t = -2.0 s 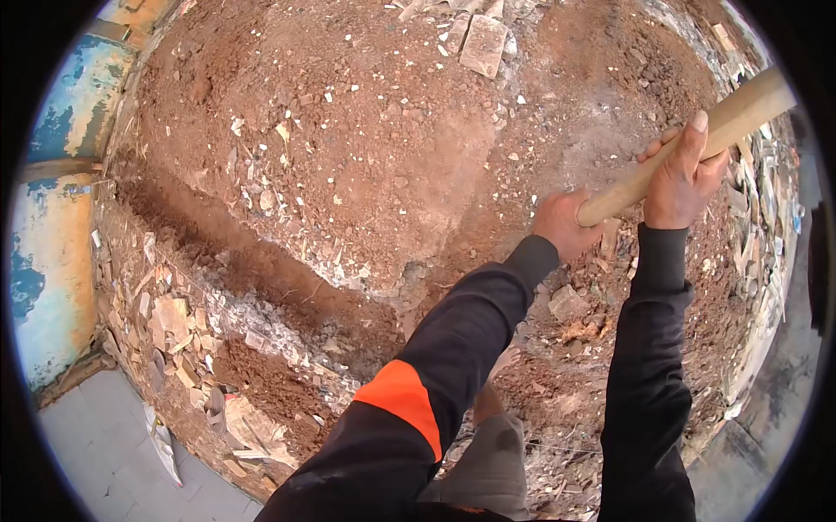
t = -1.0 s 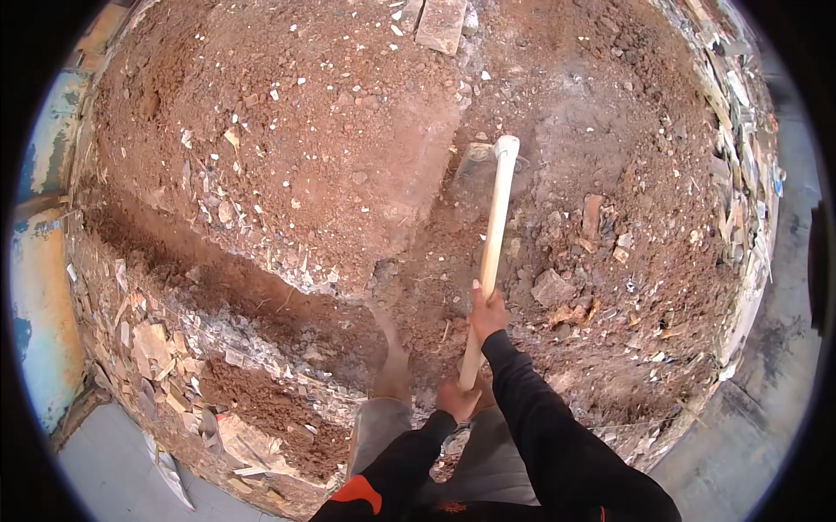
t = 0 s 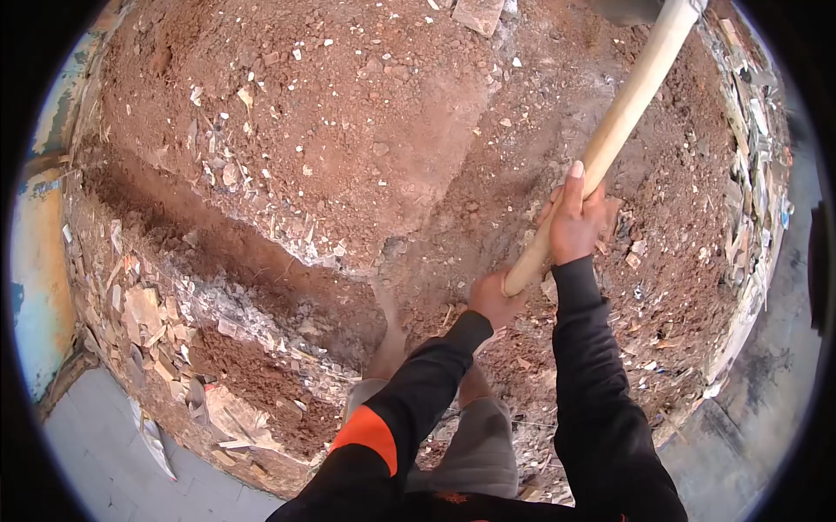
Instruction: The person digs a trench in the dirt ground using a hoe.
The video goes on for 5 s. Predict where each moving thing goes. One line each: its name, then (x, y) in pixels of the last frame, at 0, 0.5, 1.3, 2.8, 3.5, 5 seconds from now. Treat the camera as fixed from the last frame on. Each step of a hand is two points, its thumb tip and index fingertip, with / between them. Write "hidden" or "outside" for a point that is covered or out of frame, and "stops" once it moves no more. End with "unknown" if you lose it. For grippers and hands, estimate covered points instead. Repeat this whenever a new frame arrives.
wooden-handled hoe: (619, 120) (638, 127) (548, 150) (675, 40) (522, 221) (521, 221)
left hand: (524, 299)/(516, 285) (512, 352)/(501, 337) (502, 338)/(497, 331) (673, 322)/(664, 310) (500, 288)/(494, 286) (533, 336)/(522, 317)
right hand: (575, 169)/(566, 184) (570, 232)/(563, 242) (514, 226)/(518, 236) (540, 381)/(557, 366) (444, 339)/(452, 335) (436, 421)/(447, 419)

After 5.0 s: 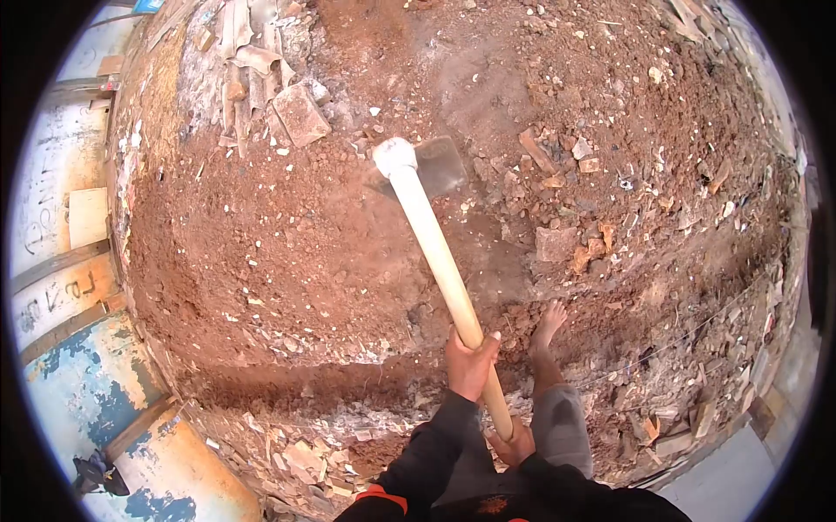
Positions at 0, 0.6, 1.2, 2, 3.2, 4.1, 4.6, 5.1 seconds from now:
wooden-handled hoe: (438, 254) (478, 287) (462, 256) (413, 174) (480, 282) (544, 365) (805, 251) (570, 309)
left hand: (497, 338)/(479, 329) (520, 340)/(509, 338) (496, 305)/(486, 305) (491, 277)/(473, 272) (503, 323)/(500, 326) (478, 301)/(490, 305) (712, 170)/(709, 178) (596, 341)/(586, 338)
right hand: (485, 433)/(504, 425) (509, 433)/(523, 425) (495, 395)/(505, 390) (482, 378)/(492, 368) (513, 396)/(516, 406) (697, 461)/(687, 433) unknown

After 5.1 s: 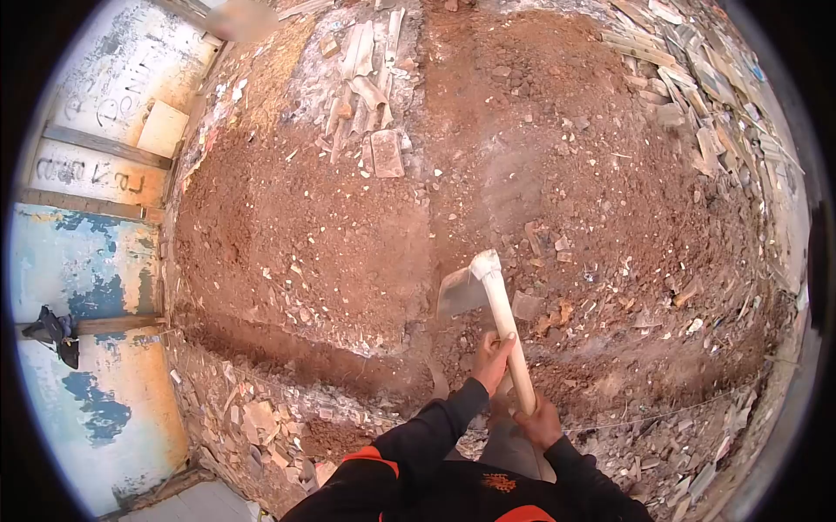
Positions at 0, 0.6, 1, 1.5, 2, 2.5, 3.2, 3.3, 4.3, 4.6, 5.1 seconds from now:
wooden-handled hoe: (503, 317) (458, 164) (461, 234) (459, 265) (451, 296) (441, 160) (454, 229) (445, 243) (439, 181) (450, 271) (451, 266)
left hand: (512, 336)/(510, 340) (444, 295)/(441, 293) (444, 369)/(440, 363) (438, 386)/(435, 382) (444, 402)/(439, 403) (457, 281)/(451, 280) (460, 329)/(459, 329) (458, 353)/(457, 349) (448, 304)/(447, 302) (449, 389)/(448, 387) (447, 355)/(445, 353)
right hand: (513, 413)/(523, 400) (429, 212)/(440, 209) (425, 287)/(438, 283) (434, 308)/(445, 308) (442, 329)/(452, 327) (413, 200)/(423, 202) (451, 255)/(463, 260) (436, 274)/(450, 276) (427, 227)/(438, 229) (435, 302)/(449, 304) (448, 282)/(461, 286)

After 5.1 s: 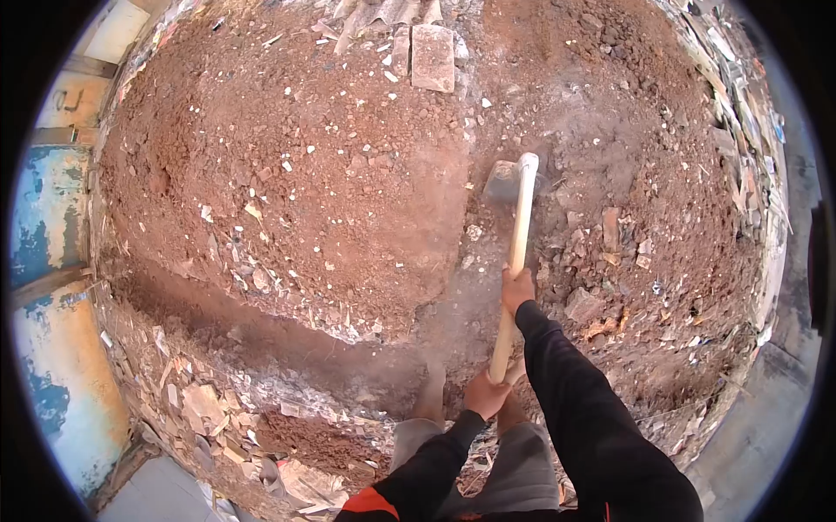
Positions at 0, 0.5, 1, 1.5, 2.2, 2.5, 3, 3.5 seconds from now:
wooden-handled hoe: (519, 244) (520, 287) (529, 345) (773, 340) (783, 217) (750, 85) (551, 189) (522, 217)
left hand: (510, 378)/(500, 371) (518, 421)/(509, 417) (518, 420)/(532, 426) (702, 435)/(690, 438) (660, 402)/(654, 386) (626, 265)/(618, 248) (494, 373)/(488, 361) (481, 372)/(473, 358)
right hand: (504, 264)/(517, 270) (504, 292)/(507, 305) (510, 335)/(510, 339) (774, 355)/(764, 342) (772, 305)/(772, 282) (733, 149)/(724, 141) (515, 273)/(514, 283) (498, 269)/(496, 281)

